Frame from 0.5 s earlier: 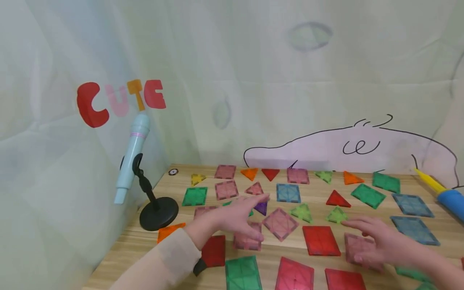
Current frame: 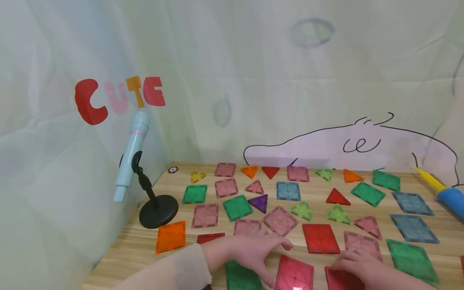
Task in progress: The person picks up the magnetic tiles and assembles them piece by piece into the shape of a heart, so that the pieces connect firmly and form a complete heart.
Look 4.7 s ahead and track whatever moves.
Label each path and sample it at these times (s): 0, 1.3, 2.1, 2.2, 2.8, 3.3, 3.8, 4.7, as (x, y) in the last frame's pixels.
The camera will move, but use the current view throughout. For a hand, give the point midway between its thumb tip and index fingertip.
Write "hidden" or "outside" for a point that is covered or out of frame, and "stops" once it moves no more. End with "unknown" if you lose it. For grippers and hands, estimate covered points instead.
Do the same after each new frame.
crimson square magnetic tile: (343, 280) (330, 286) stops
red square magnetic tile: (320, 238) (320, 238) (321, 248) (321, 249) (322, 253) (324, 258) stops
pink square magnetic tile: (280, 222) (282, 222) (291, 247) (291, 247) (292, 254) stops
pink square magnetic tile: (248, 228) (248, 228) (248, 228) (248, 228) (250, 235) (259, 234) (265, 230) (262, 226)
left hand: (276, 258) (270, 218) (280, 242) (280, 245) (246, 232) (254, 231) (252, 224) (249, 223)
right hand: (325, 278) (313, 240) (314, 247) (314, 248) (314, 259) (302, 244) (267, 229) (259, 225)

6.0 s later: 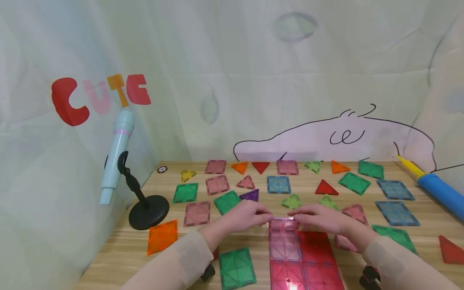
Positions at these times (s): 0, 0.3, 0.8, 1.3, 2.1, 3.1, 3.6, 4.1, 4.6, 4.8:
green square magnetic tile: (237, 268) (237, 268) (237, 268) (237, 269) (243, 259) (252, 248) (272, 252) (285, 243) (288, 239) (295, 241)
left hand: (264, 216) (264, 218) (262, 215) (243, 243) (238, 255) (242, 234) (257, 233) (263, 236) (267, 228) (269, 228)
right hand: (282, 214) (283, 215) (281, 213) (281, 211) (286, 209) (279, 230) (271, 248) (284, 233) (290, 224) (295, 223)

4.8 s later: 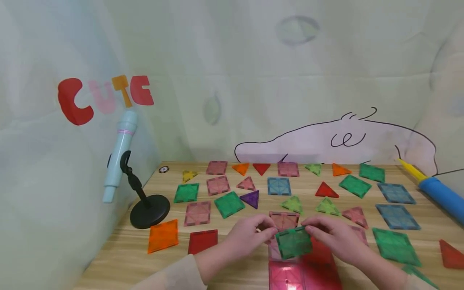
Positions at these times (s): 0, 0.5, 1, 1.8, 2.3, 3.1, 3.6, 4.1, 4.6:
green square magnetic tile: (294, 242) (317, 226) (314, 220) (313, 220) (313, 220) (315, 223) stops
lime green triangular magnetic tile: (292, 205) (292, 205) (292, 205) (292, 205) hidden hidden hidden (298, 211) (302, 206)
left hand: (268, 229) (256, 216) (263, 206) (268, 208) (270, 212) (270, 216) stops
right hand: (294, 224) (320, 210) (318, 207) (316, 208) (316, 209) (306, 206) (283, 206) (289, 200) (303, 191)

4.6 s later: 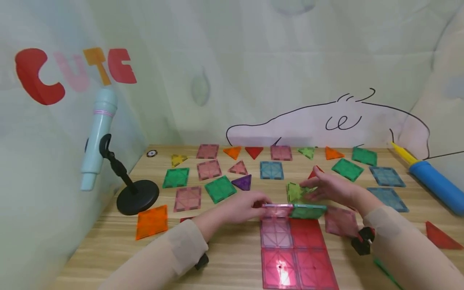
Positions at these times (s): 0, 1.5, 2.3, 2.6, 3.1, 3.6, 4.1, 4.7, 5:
green square magnetic tile: (220, 189) (220, 189) (224, 189) (223, 190) (230, 197) (248, 212) (250, 219) (255, 223) (260, 223)
left hand: (261, 207) (258, 204) (219, 189) (213, 190) (216, 190) (232, 204) (238, 209) (245, 211) (249, 212)
right hand: (296, 178) (295, 191) (292, 201) stops

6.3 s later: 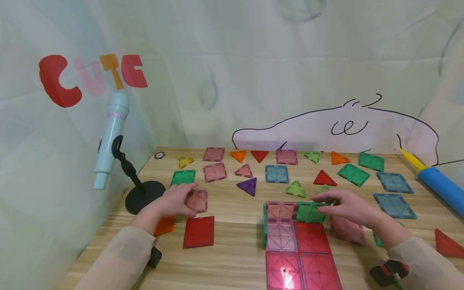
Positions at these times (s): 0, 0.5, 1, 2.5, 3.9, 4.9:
pink square magnetic tile: (196, 201) (197, 201) (201, 196) (260, 216) (257, 258) (268, 263)
left hand: (191, 197) (193, 197) (196, 186) (254, 202) (244, 253) (252, 255)
right hand: (305, 203) (305, 203) (307, 201) (269, 204) (263, 243) (263, 242)

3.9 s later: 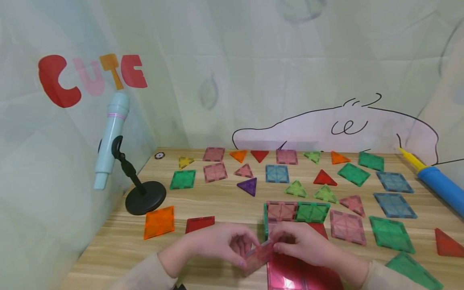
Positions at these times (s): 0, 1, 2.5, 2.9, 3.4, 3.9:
pink square magnetic tile: (257, 258) (269, 263) stops
red square magnetic tile: (200, 224) (200, 224) (200, 224) (200, 224) (199, 233) (201, 235)
left hand: (245, 253) (252, 255) (171, 214) (169, 218) (193, 228) (195, 228)
right hand: (264, 242) (263, 242) (280, 230) stops

